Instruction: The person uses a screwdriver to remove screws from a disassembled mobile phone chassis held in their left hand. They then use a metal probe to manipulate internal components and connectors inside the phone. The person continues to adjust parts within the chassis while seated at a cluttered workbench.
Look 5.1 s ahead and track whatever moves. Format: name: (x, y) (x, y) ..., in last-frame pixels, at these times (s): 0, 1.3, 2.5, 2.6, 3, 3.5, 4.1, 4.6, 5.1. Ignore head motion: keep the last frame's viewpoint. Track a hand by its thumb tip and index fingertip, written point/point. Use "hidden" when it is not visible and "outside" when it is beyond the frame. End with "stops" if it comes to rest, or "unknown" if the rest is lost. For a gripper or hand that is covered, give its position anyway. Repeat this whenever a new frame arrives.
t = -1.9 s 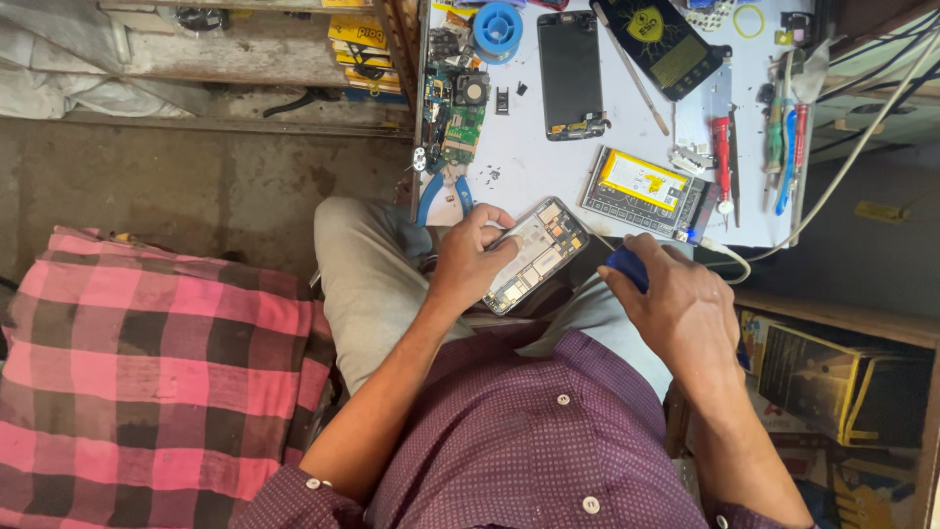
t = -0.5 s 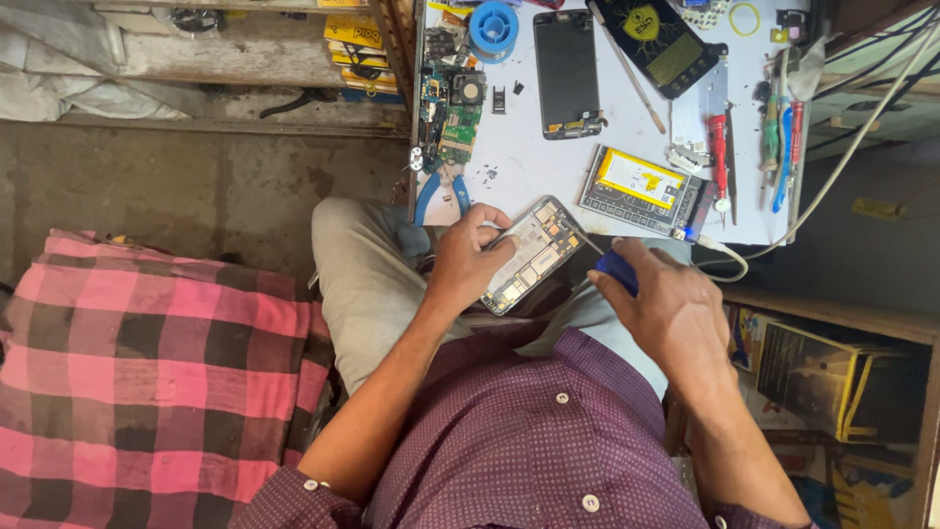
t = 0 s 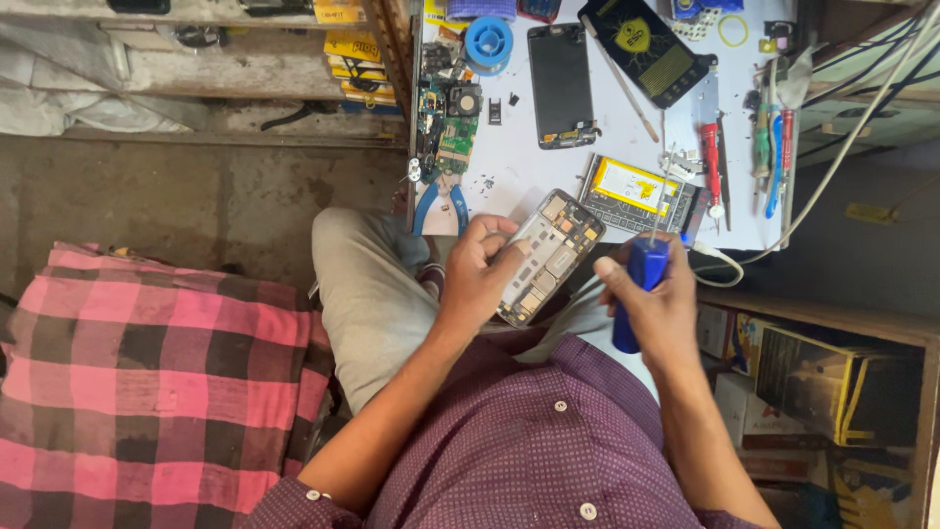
disassembled phone chassis: (548, 259) (619, 286) (581, 286) (584, 280) (584, 265) (590, 259) (588, 252) (590, 255) (578, 259)
blue electric screwdriver tool: (639, 291) (698, 292) (649, 291) (653, 287) (650, 278) (656, 276) (652, 272) (657, 273) (647, 271)
left hand: (539, 259)/(530, 241) (624, 233)/(605, 226) (570, 228)/(568, 235) (570, 230)/(569, 237) (558, 241)/(557, 244) (554, 252)/(558, 239) (558, 267)/(560, 233) (571, 268)/(578, 243) (574, 255)/(573, 217)
right hand: (616, 274)/(647, 255) (652, 278)/(690, 252) (615, 272)/(646, 243) (621, 265)/(651, 237) (620, 251)/(649, 233) (632, 247)/(660, 227) (628, 244)/(655, 222) (632, 243)/(659, 221) (618, 242)/(642, 218)

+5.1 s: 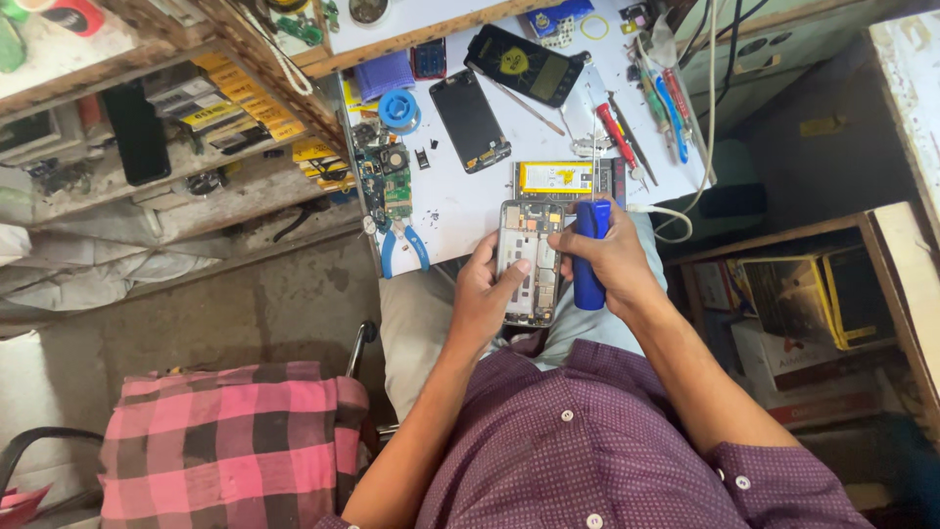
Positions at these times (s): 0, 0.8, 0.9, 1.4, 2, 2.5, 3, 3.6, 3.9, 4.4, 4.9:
disassembled phone chassis: (530, 264) (501, 261) (505, 260) (514, 259) (516, 258) (515, 258) (515, 258) (510, 257) stops
blue electric screwdriver tool: (590, 254) (571, 278) (566, 275) (562, 269) (551, 270) (547, 269) (549, 268) (546, 267) stops
left hand: (525, 263)/(517, 231) (495, 259)/(491, 242) (498, 259)/(491, 241) (506, 256)/(495, 235) (507, 258)/(494, 236) (506, 258)/(493, 234) (504, 257)/(491, 233) (500, 256)/(484, 232) stops
right hand: (554, 238)/(571, 211) (545, 274)/(556, 259) (539, 272)/(555, 253) (541, 273)/(556, 251) (530, 274)/(545, 254) (527, 271)/(539, 253) (528, 270)/(542, 251) (524, 268)/(541, 246) (520, 268)/(535, 247) (516, 269)/(533, 240) (522, 271)/(538, 239)

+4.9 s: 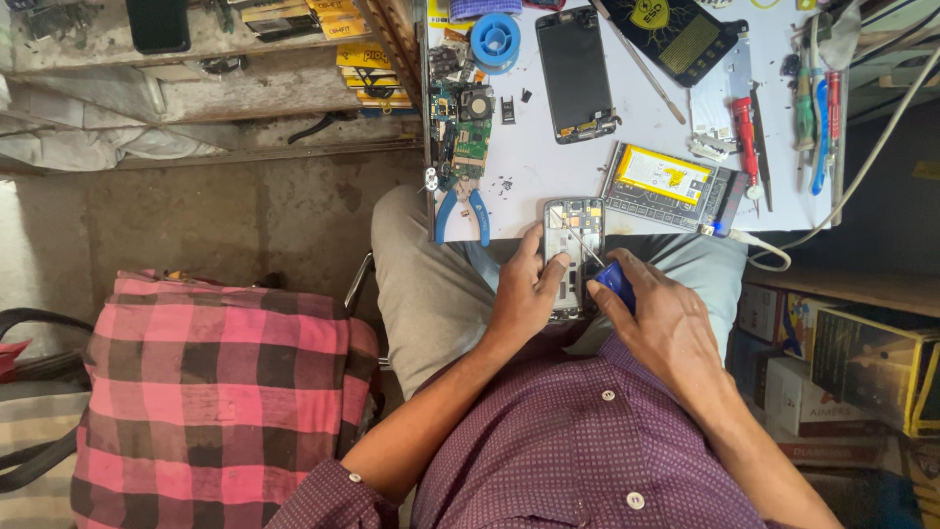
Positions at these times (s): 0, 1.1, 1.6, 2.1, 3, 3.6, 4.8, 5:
blue electric screwdriver tool: (617, 287) (639, 290) (800, 291) (839, 235) (853, 187) (758, 319) (617, 294) (612, 292)
charging board with yellow battery: (670, 188) (670, 188) (669, 193) (676, 176) (676, 169) (687, 171) stops
white USB cable: (778, 253) (778, 253) (778, 259) (803, 214) (808, 194) (838, 192) stops
right hand: (595, 289)/(619, 253) (612, 292)/(637, 262) (758, 265)/(797, 259) (782, 209)/(836, 208) (789, 189)/(835, 167) (755, 276)/(746, 260) (598, 293)/(617, 260) (594, 292)/(615, 257)

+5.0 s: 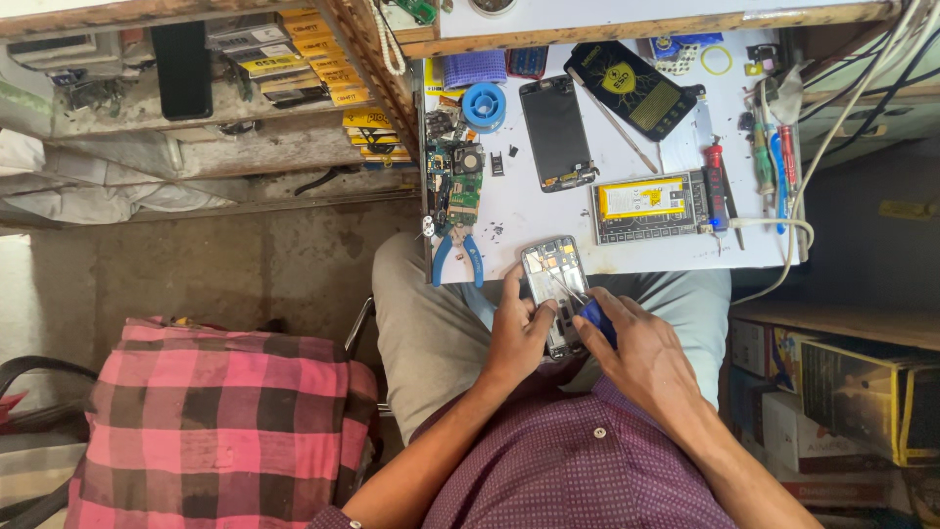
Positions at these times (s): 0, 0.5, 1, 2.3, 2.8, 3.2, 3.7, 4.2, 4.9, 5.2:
right hand: (581, 322)/(599, 289) (580, 321)/(599, 289) (583, 320)/(601, 289) (587, 326)/(607, 293) (588, 323)/(606, 290) (587, 323)/(607, 291) (585, 328)/(605, 297) (587, 330)/(606, 296) (594, 326)/(614, 292) (599, 325)/(620, 293)

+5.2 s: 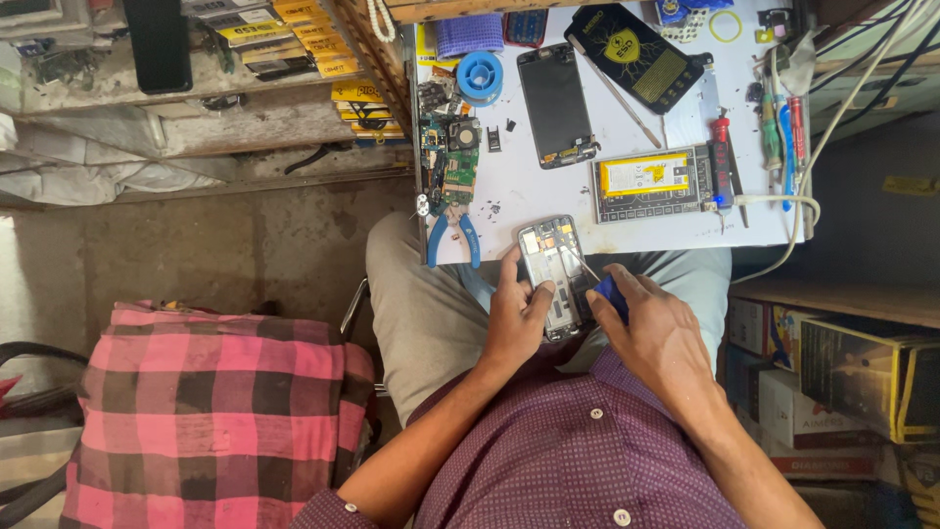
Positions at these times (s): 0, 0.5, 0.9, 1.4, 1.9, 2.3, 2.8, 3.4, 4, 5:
disassembled phone chassis: (555, 278) (555, 277) (555, 278) (555, 276) (535, 228) (532, 221) (532, 220) (532, 220) (531, 219) (555, 273)
blue electric screwdriver tool: (613, 297) (618, 296) (611, 301) (620, 294) (640, 311) (631, 313) (615, 314) (632, 334) (670, 297) (648, 329)
left hand: (548, 285)/(522, 243) (549, 287)/(523, 245) (550, 286)/(524, 245) (548, 285)/(522, 242) (531, 243)/(494, 201) (527, 238)/(507, 204) (543, 242)/(542, 238) (470, 238)/(474, 246) (529, 262)/(538, 271) (548, 276)/(551, 259)
right hand: (595, 299)/(617, 267) (600, 297)/(623, 267) (594, 301)/(614, 269) (598, 291)/(612, 259) (618, 285)/(617, 254) (609, 285)/(605, 258) (594, 318)/(586, 283) (609, 348)/(605, 288) (647, 300)/(652, 261) (620, 298)/(629, 273)

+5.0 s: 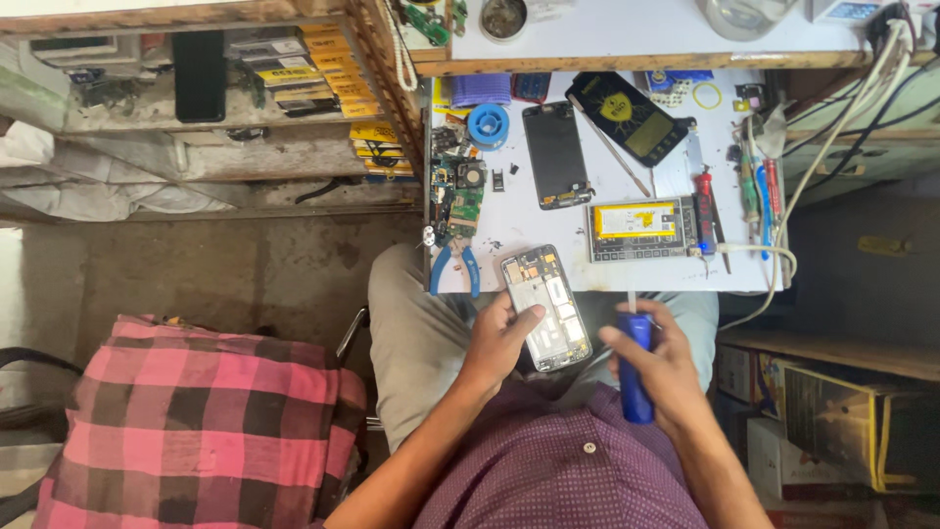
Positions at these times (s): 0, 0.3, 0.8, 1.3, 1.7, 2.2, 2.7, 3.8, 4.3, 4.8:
blue electric screwdriver tool: (634, 364) (640, 396) (612, 342) (602, 337) (597, 336) (597, 339) (607, 335) stops
left hand: (540, 309)/(543, 292) (538, 305)/(516, 262) (551, 308)/(528, 260) (549, 312)/(528, 261) (548, 310)/(524, 260) (550, 313)/(524, 265) stops
right hand: (609, 333)/(618, 309) (658, 353)/(627, 333) (593, 343)/(605, 325) (581, 337)/(610, 312) (577, 336)/(606, 311) (578, 339)/(606, 312) (585, 334)/(615, 310) stops

